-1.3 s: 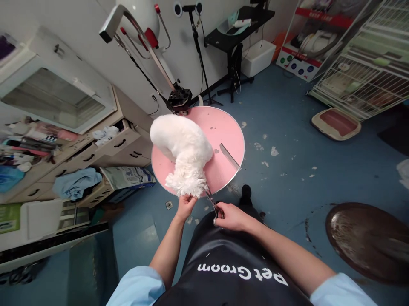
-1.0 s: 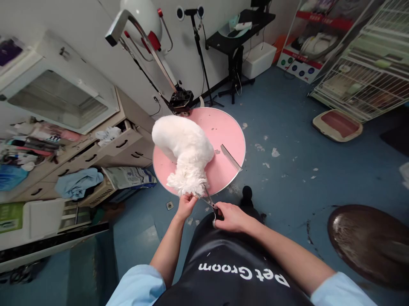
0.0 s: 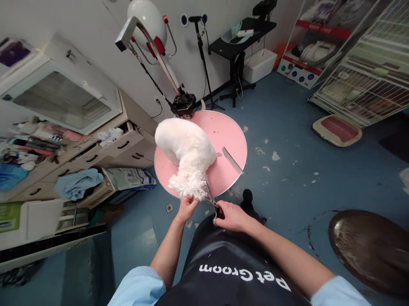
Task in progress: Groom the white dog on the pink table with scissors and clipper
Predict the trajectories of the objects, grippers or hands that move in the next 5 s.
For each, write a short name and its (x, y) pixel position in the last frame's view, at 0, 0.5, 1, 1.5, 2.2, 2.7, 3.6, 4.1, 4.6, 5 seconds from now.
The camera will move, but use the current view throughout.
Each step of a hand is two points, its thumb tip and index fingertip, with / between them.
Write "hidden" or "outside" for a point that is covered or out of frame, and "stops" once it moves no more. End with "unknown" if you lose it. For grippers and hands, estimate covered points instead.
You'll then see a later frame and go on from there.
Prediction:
silver grooming scissors: (213, 202) (214, 201) (213, 203) (211, 203) (211, 199) (212, 199) (214, 200) (214, 198) (229, 159) (234, 164)
right hand: (218, 217)/(216, 211) (218, 218)/(215, 213) (217, 221)/(211, 213) (217, 220)/(211, 212) (215, 213)/(214, 210) (217, 212)/(214, 209) (220, 215)/(215, 210) (221, 211)/(216, 205) (231, 170)/(236, 168) (230, 168)/(229, 169)

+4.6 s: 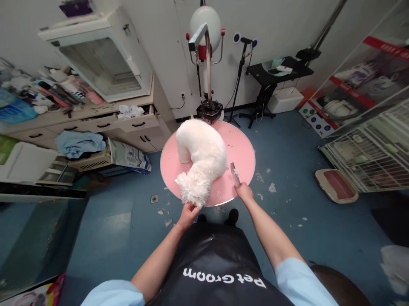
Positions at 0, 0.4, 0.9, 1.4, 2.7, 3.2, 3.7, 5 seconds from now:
silver grooming scissors: (235, 176) (239, 183) (215, 194) (234, 185) (227, 190) (223, 200) (219, 210) (219, 208)
metal grooming comb: (235, 173) (237, 172) (209, 191) (233, 180) (231, 189) stops
left hand: (202, 206)/(203, 201) (201, 204)/(202, 198) (201, 202)/(201, 195) (204, 200)/(202, 193) (202, 195)/(203, 192) (205, 194)/(204, 191) unknown
right hand: (234, 187)/(238, 187) (234, 185)/(232, 185) (223, 202)/(217, 201) (235, 190)/(233, 192) (211, 196)/(211, 199) (213, 208)/(215, 209) (224, 222)/(222, 214) (227, 220)/(223, 213)

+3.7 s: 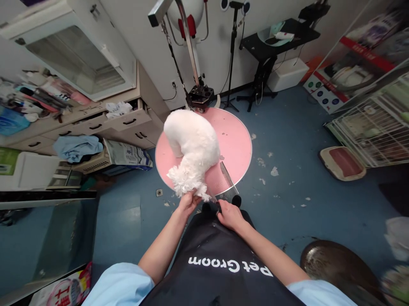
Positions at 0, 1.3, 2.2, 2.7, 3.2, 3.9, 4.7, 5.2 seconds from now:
silver grooming scissors: (215, 201) (214, 199) (218, 208) (225, 205) (221, 206) (216, 175) (193, 170) (193, 166)
white dog: hidden (194, 148) (193, 147) (194, 147) (189, 147) (190, 144) (185, 145) (185, 143)
right hand: (220, 212)/(218, 205) (223, 210)/(219, 204) (229, 220)/(223, 211) (217, 205)/(222, 214) (212, 209)/(217, 216) (224, 187)/(221, 185) (206, 170)/(203, 171) (204, 164)/(202, 165)

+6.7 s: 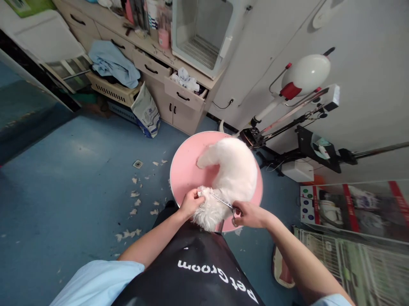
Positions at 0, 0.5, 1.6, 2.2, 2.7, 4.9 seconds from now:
silver grooming scissors: (228, 206) (224, 203) (230, 203) (211, 221) (200, 235) (255, 253)
metal grooming comb: (220, 227) (220, 227) (220, 227) (220, 227) (220, 227) (263, 235)
white dog: (230, 176) (229, 176) (228, 176) (231, 180) (231, 180) (226, 191)
left hand: (206, 198)/(206, 194) (200, 195)/(202, 196) (190, 187)/(192, 189) (199, 215)/(193, 222) (177, 214)/(173, 220) (225, 207)/(235, 214)
right hand: (238, 221)/(236, 215) (235, 218)/(232, 213) (235, 217)/(232, 215) (215, 240)/(217, 225) (212, 253)/(210, 243) (247, 244)/(243, 240)

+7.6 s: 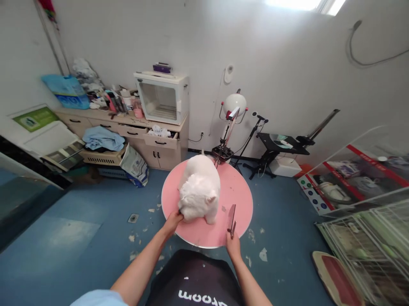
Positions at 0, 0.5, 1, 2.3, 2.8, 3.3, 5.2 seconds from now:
silver grooming scissors: (233, 229) (231, 238) (202, 273) (218, 244) (175, 265) (196, 242) (239, 234)
metal grooming comb: (231, 218) (228, 219) (201, 221) (212, 218) (172, 237) (191, 209) (242, 219)
left hand: (189, 210)/(189, 204) (199, 211)/(196, 218) unknown
right hand: (227, 229)/(224, 228) (222, 236)/(222, 235) (207, 238)/(203, 227) (216, 240)/(216, 227) (190, 254)/(183, 239) (206, 239)/(199, 222) (233, 227)/(234, 236)

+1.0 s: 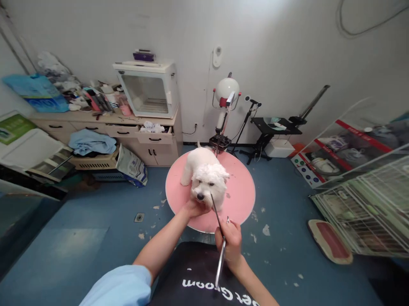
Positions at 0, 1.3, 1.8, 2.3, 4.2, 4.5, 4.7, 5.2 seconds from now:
silver grooming scissors: (221, 259) (231, 231) (194, 256) (210, 233) (247, 219) (241, 225) (228, 210) (213, 197)
metal grooming comb: (216, 212) (225, 208) (189, 232) (202, 203) (249, 204) (243, 209) (244, 225) (244, 225)
white dog: hidden (205, 178) (205, 176) (205, 174) hidden (209, 177) (206, 179) (197, 187)
right hand: (220, 228)/(215, 218) (229, 227)/(227, 216) (206, 245)/(197, 231) (218, 228)/(210, 213) (240, 213)/(242, 221) (246, 234)/(240, 229) (240, 217)/(231, 215) (225, 203)/(216, 203)

